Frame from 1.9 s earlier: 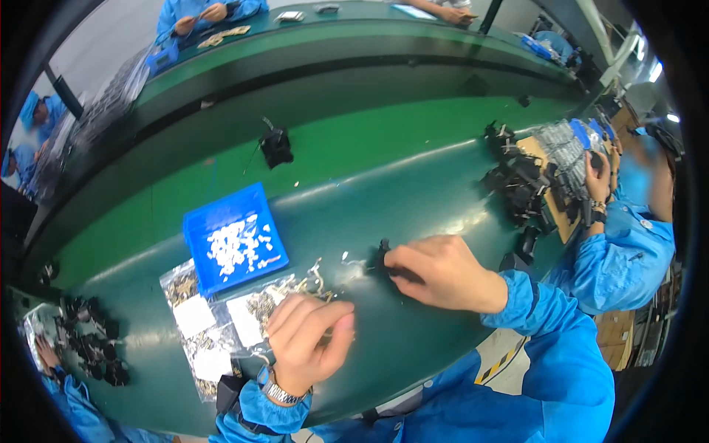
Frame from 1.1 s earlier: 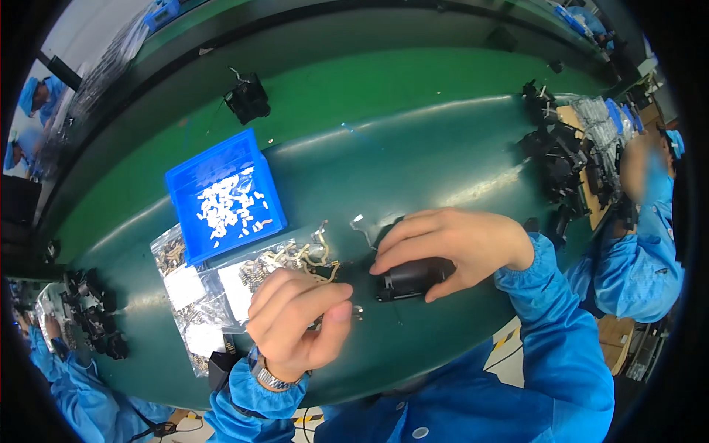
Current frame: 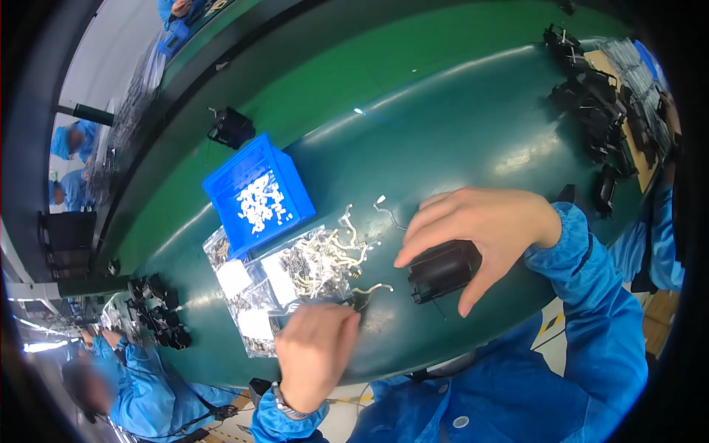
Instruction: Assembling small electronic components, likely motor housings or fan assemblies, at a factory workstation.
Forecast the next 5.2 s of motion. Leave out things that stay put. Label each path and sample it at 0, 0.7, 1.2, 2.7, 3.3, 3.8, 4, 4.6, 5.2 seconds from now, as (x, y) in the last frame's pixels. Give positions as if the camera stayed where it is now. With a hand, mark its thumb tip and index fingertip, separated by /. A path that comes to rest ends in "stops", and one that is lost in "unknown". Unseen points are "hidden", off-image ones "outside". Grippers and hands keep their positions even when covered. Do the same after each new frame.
black plastic housing: (442, 270) (430, 275) (430, 275) (430, 275) (430, 275) (433, 285) (434, 283) (432, 287) (433, 289)
bent metal lever: (405, 229) (419, 215) (415, 242) (411, 265) (419, 275) (442, 315) (441, 308) (443, 310) (433, 310)
left hand: (351, 318)/(348, 316) (387, 249)/(379, 242) (399, 259)/(395, 246) (404, 274)/(398, 264) (407, 279)/(389, 248) (424, 316)/(438, 259) (421, 317)/(439, 268) (427, 316)/(440, 266) (431, 315)/(437, 270)
right hand: (455, 310)/(404, 263) (415, 246)/(419, 237) (416, 261)/(420, 254) (419, 267)/(420, 257) (428, 277)/(420, 264) (471, 317)/(467, 311) (470, 309)/(467, 303) (459, 311)/(455, 306) (451, 311)/(448, 309)

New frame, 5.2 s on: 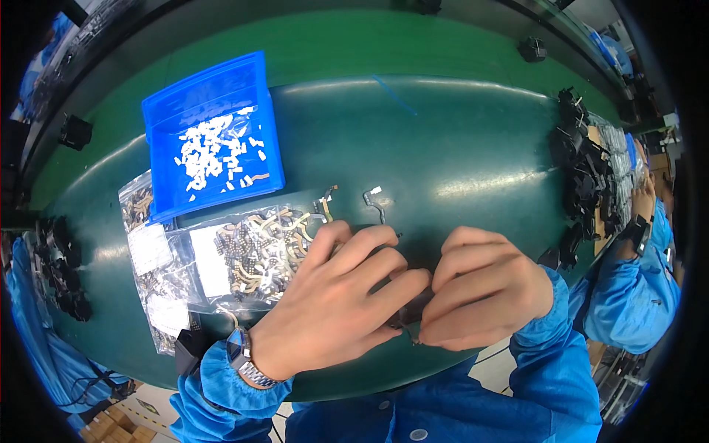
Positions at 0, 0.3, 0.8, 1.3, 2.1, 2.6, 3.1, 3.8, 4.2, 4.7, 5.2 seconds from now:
black plastic housing: (412, 308) (404, 309) (404, 295) (422, 289) (401, 275) (429, 278) (433, 279) (434, 269) (406, 232) (407, 236) (396, 233)
bent metal lever: (413, 333) (406, 329) (403, 315) (401, 292) (393, 275) (388, 264) (394, 269) hidden hidden hidden hidden
left hand: (393, 334)/(417, 286) (391, 333)/(416, 284) (372, 311)/(387, 296) (372, 296)/(375, 289) (359, 282)/(355, 283) (360, 269)/(366, 264) (366, 272)/(370, 272) (375, 278)/(391, 261) (391, 295)/(397, 273) (392, 295)/(391, 275) (391, 293)/(386, 277)
right hand: (433, 335)/(434, 334) (424, 328)/(418, 324) (417, 328)/(416, 320) (418, 313)/(411, 283) (394, 304)/(377, 249) (416, 301)/(395, 255) (424, 312)/(401, 255) (429, 295)/(399, 249) (426, 307)/(418, 273) (422, 290)/(421, 273) (420, 288)/(423, 275)

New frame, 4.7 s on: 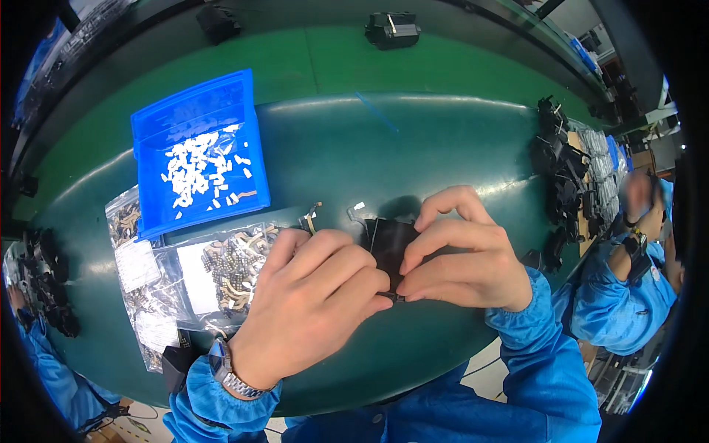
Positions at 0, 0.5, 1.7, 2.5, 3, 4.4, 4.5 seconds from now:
black plastic housing: (391, 250) (381, 247) (381, 244) (396, 226) (382, 42) (358, 13) (358, 13)
black plastic housing: (553, 249) (553, 249) (553, 249) (553, 249) (553, 249) (548, 276) (525, 289)
left hand: (379, 308)/(377, 288) (378, 305)/(373, 290) (381, 304)/(379, 290) (344, 285)/(325, 247) (380, 280)/(377, 269) (353, 281)/(352, 280) (357, 287)/(355, 288)
right hand: (408, 302)/(407, 285) (406, 299)/(408, 287) (402, 290)/(409, 274) (395, 271)/(366, 200) (344, 62)/(379, 33) (538, 303)/(566, 253) (516, 320)/(544, 263)

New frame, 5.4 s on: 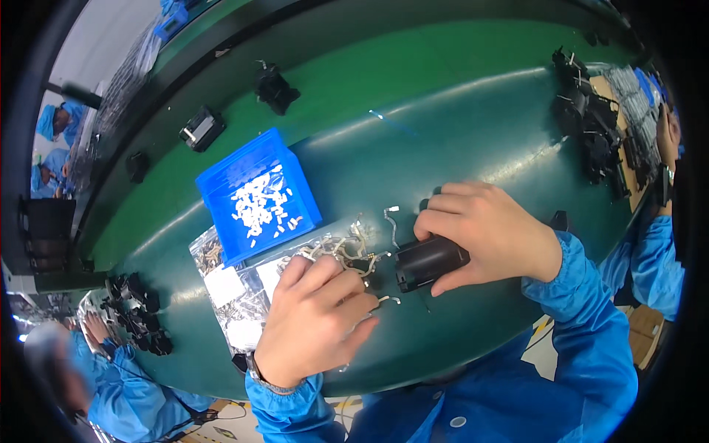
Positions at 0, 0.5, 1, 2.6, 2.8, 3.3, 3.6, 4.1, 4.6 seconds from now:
bent metal lever: hidden hidden hidden (418, 229) (411, 239) (416, 257) (418, 274) (430, 280) (441, 285)
left hand: (363, 322)/(368, 308) (354, 322)/(357, 309) (364, 302)/(368, 289) (246, 232)/(251, 216) (293, 252)/(288, 233) (402, 267)/(396, 259) (403, 272)/(403, 255) (396, 291)/(427, 246) (384, 272)/(397, 239)
right hand: (441, 287)/(435, 237) (449, 285)/(435, 232) (433, 290)/(421, 228) (436, 252)/(434, 245) (434, 262)/(434, 252) (426, 269)/(429, 253) (434, 287)/(428, 271) (461, 300)/(460, 289) (462, 295)/(460, 278)

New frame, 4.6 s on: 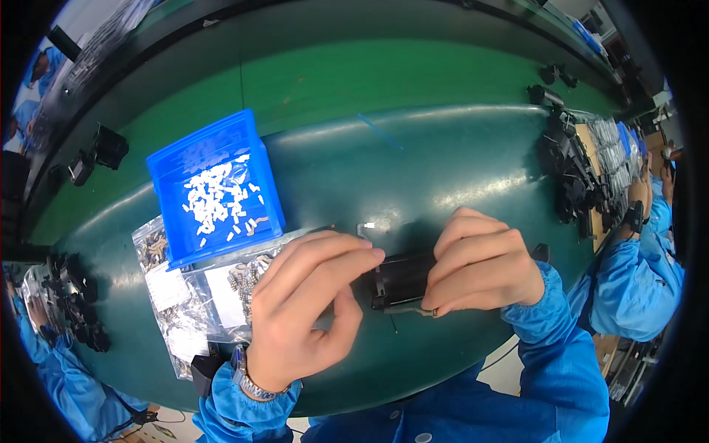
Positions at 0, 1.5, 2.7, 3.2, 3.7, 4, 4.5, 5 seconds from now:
black plastic housing: (401, 280) (409, 281) (409, 284) (408, 285) (396, 291) (406, 293) (413, 295) (412, 305)
bent metal lever: (409, 311) (412, 308) (402, 310) (398, 315) (394, 311) hidden hidden hidden
left hand: (348, 293)/(369, 260) (374, 318)/(407, 262) (380, 320)/(410, 271) (379, 322)/(409, 271) (362, 320)/(367, 311) (365, 312)/(368, 312) (361, 302)/(360, 303) (360, 295)/(357, 300)
right hand: (431, 323)/(431, 306) (445, 307)/(429, 303) (434, 315)/(417, 304) (416, 316)/(411, 308) (408, 317)/(406, 301) (410, 338)/(397, 287) (406, 320)/(379, 273) (412, 325)/(374, 279)

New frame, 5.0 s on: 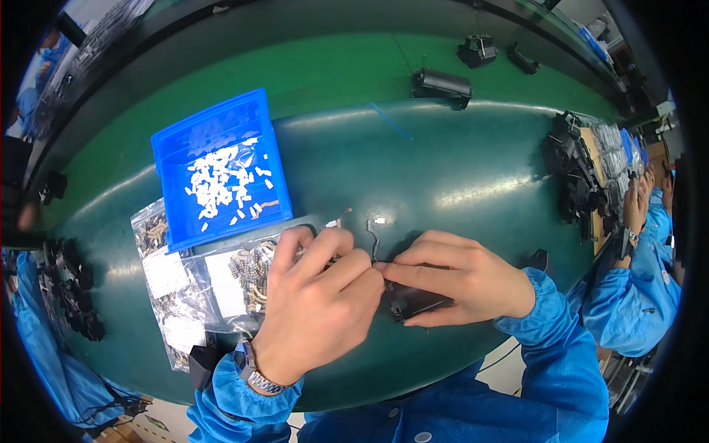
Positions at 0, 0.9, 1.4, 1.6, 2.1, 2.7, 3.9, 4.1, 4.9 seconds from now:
black plastic housing: (419, 297) (411, 271) (409, 257) (412, 257) (403, 258) (403, 259) (487, 28) (488, 50) (472, 7)
black plastic housing: (441, 85) (441, 85) (441, 85) (441, 85) (441, 85) (441, 85) (441, 85) (441, 85) (247, 117)
left hand: (366, 287)/(363, 290) (390, 315)/(392, 293) (391, 313)/(392, 293) (390, 312)/(389, 296) (387, 312)/(385, 301) (390, 314)/(383, 302) (390, 282)/(382, 267) (398, 285)/(394, 271) (412, 283)/(407, 268)
right hand: (416, 319)/(381, 269) (425, 308)/(402, 268) (428, 303)/(426, 292) (427, 307)/(428, 291) (420, 310)/(423, 297) (413, 303)/(415, 296) (439, 51)/(472, 33) (452, 52)/(484, 51) (277, 134)/(259, 105)

